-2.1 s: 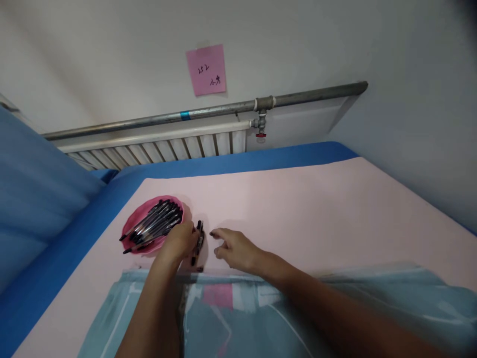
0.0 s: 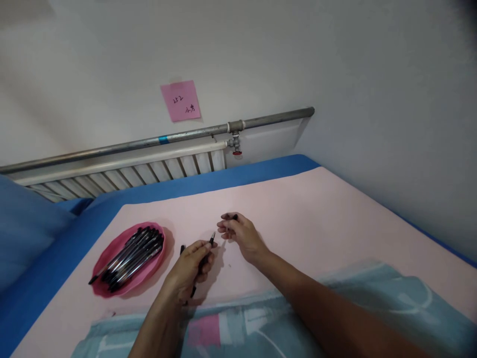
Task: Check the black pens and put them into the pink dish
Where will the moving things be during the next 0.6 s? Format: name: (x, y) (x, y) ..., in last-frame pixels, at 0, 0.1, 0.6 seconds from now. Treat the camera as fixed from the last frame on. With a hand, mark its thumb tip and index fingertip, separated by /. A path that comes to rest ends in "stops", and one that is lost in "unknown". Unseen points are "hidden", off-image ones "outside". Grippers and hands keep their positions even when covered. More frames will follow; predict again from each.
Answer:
black pen cap: (232, 217) (226, 226) (226, 231)
right hand: (224, 221)/(223, 218) (217, 230)/(217, 228) (212, 235)/(214, 237)

